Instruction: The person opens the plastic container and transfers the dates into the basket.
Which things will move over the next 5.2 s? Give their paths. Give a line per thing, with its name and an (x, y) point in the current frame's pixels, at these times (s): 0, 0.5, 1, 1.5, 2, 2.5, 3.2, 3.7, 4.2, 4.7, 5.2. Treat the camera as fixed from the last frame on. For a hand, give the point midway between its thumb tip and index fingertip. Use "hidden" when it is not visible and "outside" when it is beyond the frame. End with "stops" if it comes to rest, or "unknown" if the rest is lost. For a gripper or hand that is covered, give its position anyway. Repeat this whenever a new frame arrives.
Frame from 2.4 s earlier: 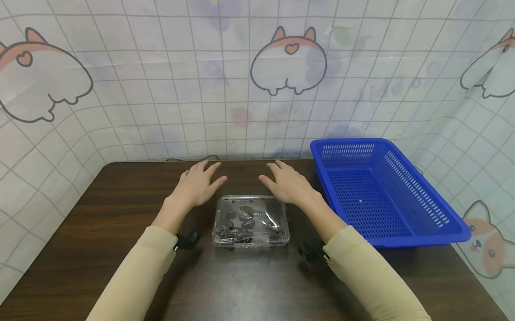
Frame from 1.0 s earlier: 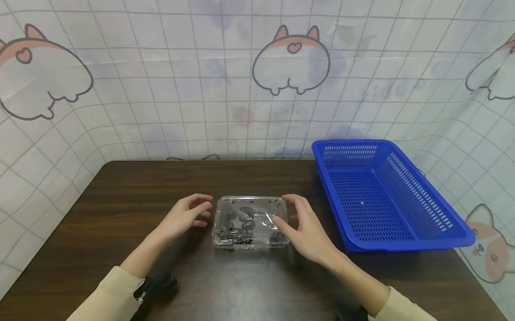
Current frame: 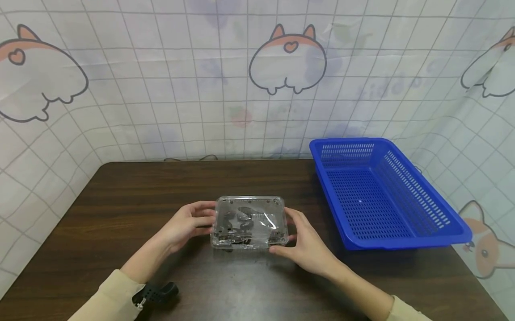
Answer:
clear plastic clamshell container: (249, 224) (248, 222) (246, 219) (244, 216) (243, 215) stops
left hand: (218, 209) (217, 208) (215, 206) (214, 204) stops
right hand: (275, 225) (274, 220) (271, 216) (264, 215) (264, 215) (270, 212) (262, 216) (261, 217) (257, 218) (258, 215) (261, 216)

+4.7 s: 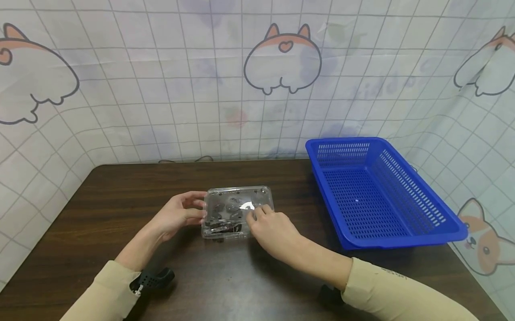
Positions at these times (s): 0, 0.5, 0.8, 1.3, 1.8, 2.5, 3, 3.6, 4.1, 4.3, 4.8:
right hand: (255, 216) (257, 217) (258, 218) (260, 206) (260, 193) (264, 179) (266, 168) (265, 163) (267, 164) (267, 165) (267, 169)

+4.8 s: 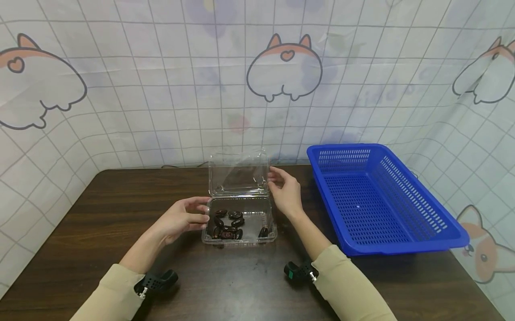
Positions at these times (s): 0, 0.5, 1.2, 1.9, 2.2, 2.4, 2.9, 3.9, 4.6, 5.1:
right hand: (268, 174) (268, 179) (268, 184) (266, 181) (262, 183) (261, 185) (252, 196) (234, 207) (239, 213) (239, 220)

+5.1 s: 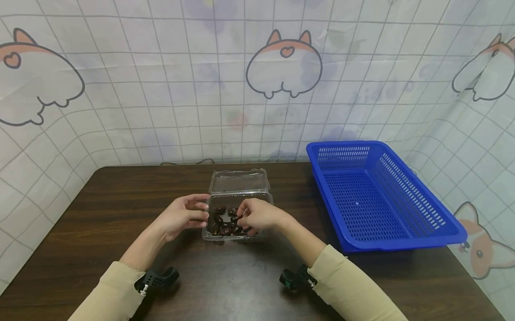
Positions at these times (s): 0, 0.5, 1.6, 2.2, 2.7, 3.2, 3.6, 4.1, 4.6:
dark brown date: hidden hidden (231, 230) (231, 226) (237, 208) (258, 198) (279, 192) (310, 190) (340, 190)
right hand: (238, 217) (242, 221) (238, 227) (236, 222) (242, 204) (262, 195) (283, 191) (311, 189) (340, 188)

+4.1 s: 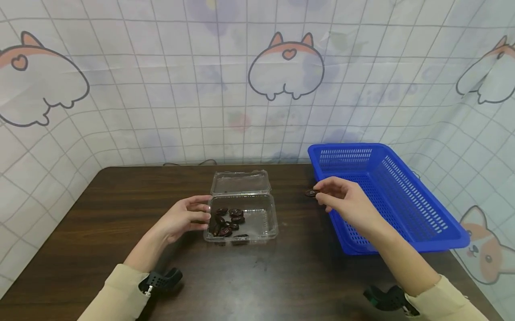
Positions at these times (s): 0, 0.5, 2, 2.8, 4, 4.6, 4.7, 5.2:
dark brown date: (311, 193) (341, 192) (362, 217) hidden hidden hidden hidden hidden
right hand: (312, 191) (341, 190) (360, 211) (356, 205) (289, 197) (261, 206) (258, 206) (248, 207)

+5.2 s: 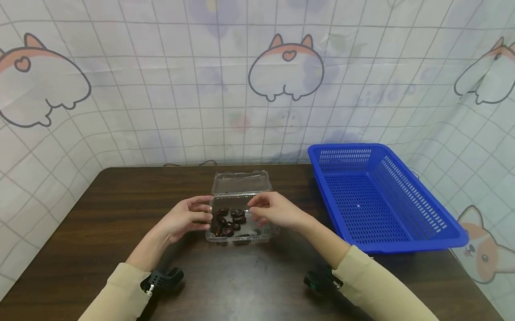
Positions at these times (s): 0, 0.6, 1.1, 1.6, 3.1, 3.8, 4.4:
dark brown date: (235, 226) (235, 226) (235, 226) (235, 226) (233, 224) (233, 223) (230, 213)
right hand: (249, 207) (243, 210) (242, 212) (239, 216) (237, 222) (236, 221) (234, 212)

